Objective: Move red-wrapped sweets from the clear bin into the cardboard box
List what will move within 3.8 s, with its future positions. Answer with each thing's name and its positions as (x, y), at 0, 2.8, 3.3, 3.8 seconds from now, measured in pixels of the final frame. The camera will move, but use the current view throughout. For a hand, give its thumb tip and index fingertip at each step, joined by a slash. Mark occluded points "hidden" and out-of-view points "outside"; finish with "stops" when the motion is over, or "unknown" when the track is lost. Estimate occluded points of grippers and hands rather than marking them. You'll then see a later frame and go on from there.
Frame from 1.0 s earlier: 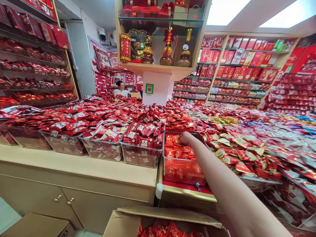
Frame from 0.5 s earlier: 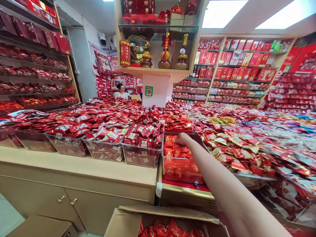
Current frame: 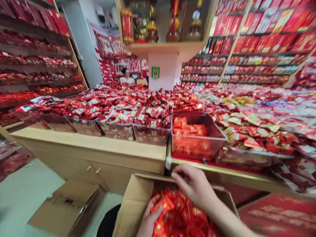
red-wrapped sweets: (160, 207) hidden (187, 122) (187, 122)

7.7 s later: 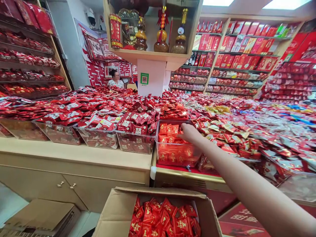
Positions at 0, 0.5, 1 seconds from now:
right hand: (180, 134)/(182, 130) (178, 132)/(176, 132) (178, 150)/(175, 147)

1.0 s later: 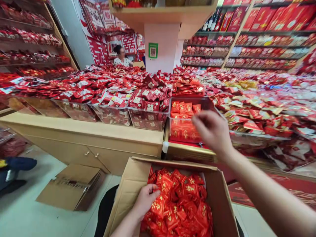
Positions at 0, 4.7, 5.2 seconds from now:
red-wrapped sweets: (159, 205) (191, 109) hidden
right hand: (191, 124)/(188, 122) (195, 110)/(192, 111) (194, 110)/(189, 109)

